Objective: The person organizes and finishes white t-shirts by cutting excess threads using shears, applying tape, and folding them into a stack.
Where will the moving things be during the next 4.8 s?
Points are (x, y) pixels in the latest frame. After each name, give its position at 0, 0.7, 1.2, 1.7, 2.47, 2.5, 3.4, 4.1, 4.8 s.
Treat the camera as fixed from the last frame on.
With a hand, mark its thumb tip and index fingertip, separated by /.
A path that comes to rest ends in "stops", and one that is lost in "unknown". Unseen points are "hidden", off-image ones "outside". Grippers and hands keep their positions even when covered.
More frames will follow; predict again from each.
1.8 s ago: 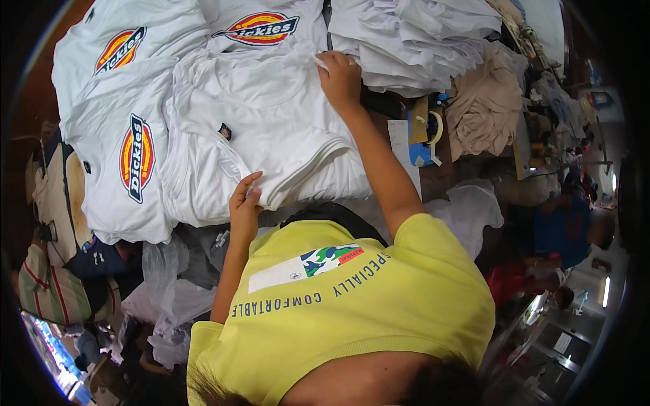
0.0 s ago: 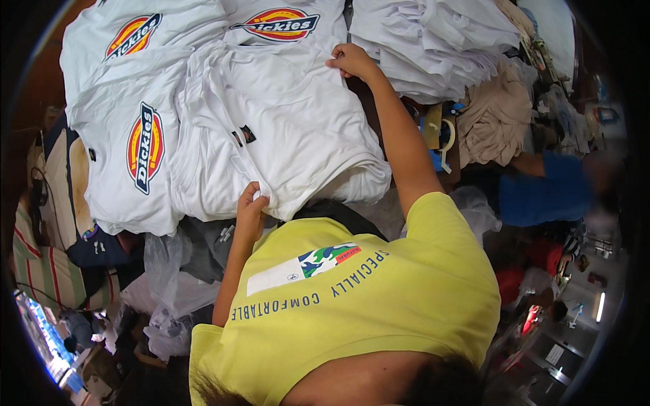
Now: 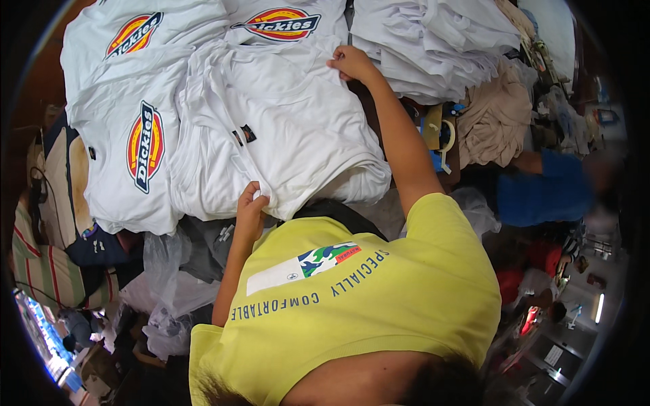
stack of white t-shirts: (289, 137) (285, 142) (281, 151) (278, 143) (282, 151) (281, 146) (279, 140) (272, 140) (275, 137)
left hand: (268, 198)/(267, 186) (265, 197)/(265, 177) (246, 188)/(258, 177) (261, 205)/(264, 188) (255, 196)/(265, 184) stops
right hand: (324, 70)/(335, 66) (315, 106)/(315, 99) (293, 200)/(282, 199) (293, 87)/(295, 70) (282, 141)/(282, 126) (272, 178)/(268, 165) (302, 73)/(313, 74) (327, 64)/(324, 47) (332, 55)/(345, 51)

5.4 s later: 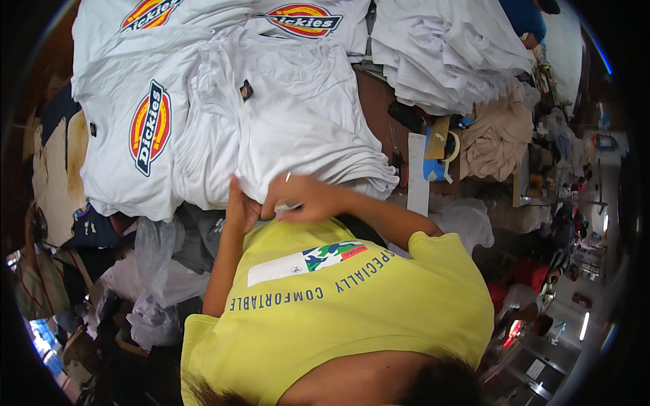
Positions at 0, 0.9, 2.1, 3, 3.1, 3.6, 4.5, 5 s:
stack of white t-shirts: (289, 137) (289, 133) (285, 137) (287, 143) (281, 145) (281, 146) (285, 142) (293, 153)
left hand: (250, 178)/(261, 171) (259, 180)/(261, 173) (257, 182)/(257, 171) (255, 180)/(258, 170) (258, 179)/(261, 169) (244, 180)/(257, 172) (248, 170)/(257, 168) (239, 168)/(240, 170)
right hand: (289, 206)/(279, 197) (363, 25)/(361, 20) (355, 26)/(365, 24) (322, 62)/(319, 63) (356, 42)/(354, 39) (271, 197)/(258, 189) (298, 158)/(294, 153) (461, 158)/(467, 155)

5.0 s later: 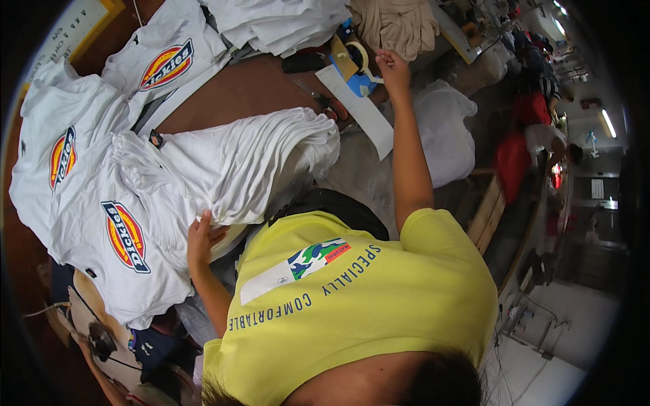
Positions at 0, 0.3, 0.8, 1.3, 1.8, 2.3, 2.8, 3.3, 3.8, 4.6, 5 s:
white pen: hidden (353, 34) (368, 52) (383, 70) (398, 96) (408, 71) (348, 82) (347, 81) (371, 85) (406, 57) (356, 23)
left hand: (204, 211)/(211, 213) (183, 204)/(172, 201) (350, 133)/(351, 109) (350, 131)/(348, 105) (385, 120)/(376, 117) (351, 125)/(345, 124) (318, 134)/(315, 134) (318, 133)/(315, 134) (332, 121)/(323, 98) (357, 111)/(332, 77) (333, 126)/(321, 108)
right hand: (374, 57)/(377, 50) (346, 33)/(350, 28) (385, 61)/(395, 51) (365, 83)/(380, 57) (391, 78)/(378, 80) (390, 57)/(380, 58) (331, 78)/(338, 87) (330, 78)/(336, 85) (364, 68)/(349, 93) (388, 52)/(384, 52) (344, 26)/(346, 17)

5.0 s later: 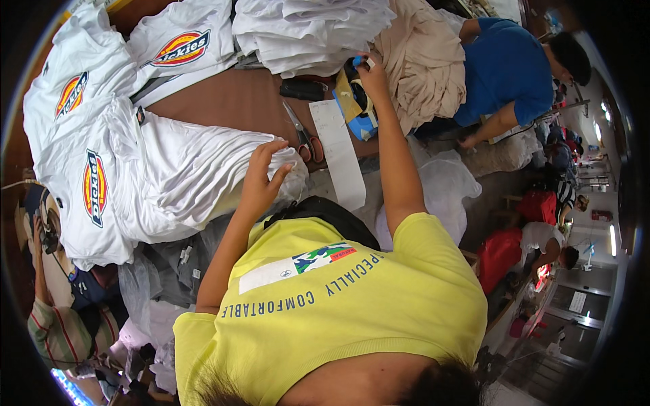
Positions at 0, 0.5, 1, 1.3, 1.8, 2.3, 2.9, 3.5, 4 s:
stack of white t-shirts: (198, 171) (198, 171) (198, 171) (198, 171) (198, 171) (198, 171) (198, 171) (193, 172) (188, 154)
small piece of tape: hidden (345, 159) (337, 165) (381, 138) (380, 127) (378, 129) (381, 131) hidden hidden
left hand: (290, 167)/(284, 144) (336, 153)/(336, 150) (329, 168)/(327, 165) (311, 171)/(310, 160) (185, 207)/(180, 197) (155, 218)/(150, 211) (150, 207)/(147, 199) (155, 186)/(175, 185) (161, 114)/(146, 100)
right hand: (354, 62)/(361, 54) (335, 170)/(329, 121) (340, 182)/(344, 160) (383, 141)/(381, 145) (380, 125)/(375, 131) (384, 128)/(382, 131) (385, 126)/(381, 134) (269, 195)/(275, 150) (283, 129)/(309, 108)

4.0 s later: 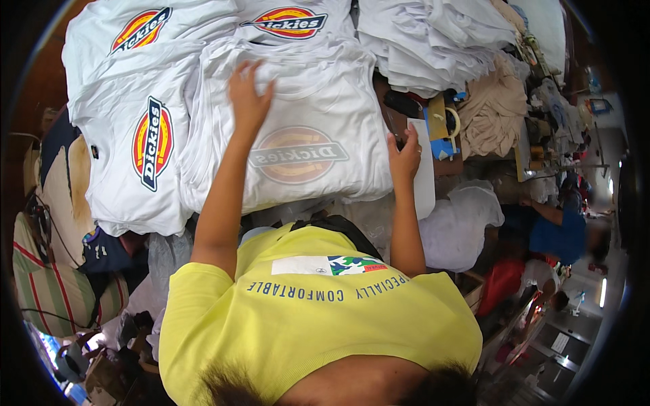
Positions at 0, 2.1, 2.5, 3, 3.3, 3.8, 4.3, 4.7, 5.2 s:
stack of white t-shirts: (289, 132) (306, 191) stops
white t-shirt: (295, 127) (313, 222) (257, 158) (260, 136) (266, 138) (273, 137) (271, 128) (271, 135) (268, 122)
left hand: (274, 82)/(261, 61) (164, 258)/(166, 247) (105, 68)/(91, 58) (190, 207)/(179, 206) (181, 218)/(187, 208) (160, 189)/(153, 181) (181, 182)/(180, 180) (189, 203)/(182, 193) (217, 183)/(209, 168)
right hand: (386, 136)/(412, 124) (540, 181)/(537, 173) outside (356, 165)/(363, 158) (357, 167)/(370, 163) (408, 141)/(415, 138) (410, 146)/(412, 145) (417, 159)/(418, 151) (344, 148)/(345, 127)

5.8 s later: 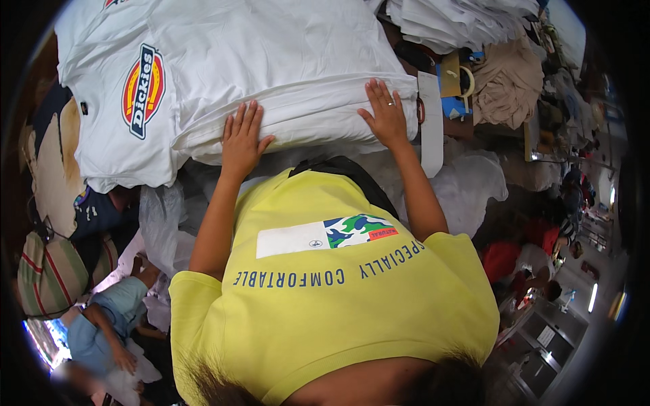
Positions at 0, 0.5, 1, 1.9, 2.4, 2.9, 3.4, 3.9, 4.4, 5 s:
white t-shirt: (279, 56) (281, 58) (287, 58) (271, 51) (268, 56) (266, 42) (255, 51) (250, 50) stops
dark-handled shears: hidden hidden hidden (415, 101) (430, 103) (373, 111) (332, 122) (321, 110) (330, 114) (331, 111)
left hand: (271, 135)/(260, 107) (344, 99)/(341, 81) (330, 129)/(322, 126) (287, 69)/(295, 74) (309, 107)/(314, 106) (270, 75)/(269, 66) (288, 103)/(270, 75) (292, 106)/(270, 73) (297, 101)/(271, 70) (300, 98)/(279, 70)
right hand: (359, 110)/(368, 85) (422, 88)/(427, 80) (388, 81)/(390, 73) (416, 108)/(420, 97) (430, 117)/(439, 108) (369, 132)/(375, 110) (335, 156)/(344, 125) (321, 146)/(333, 110) (337, 140)/(342, 114) (334, 140)/(343, 115)

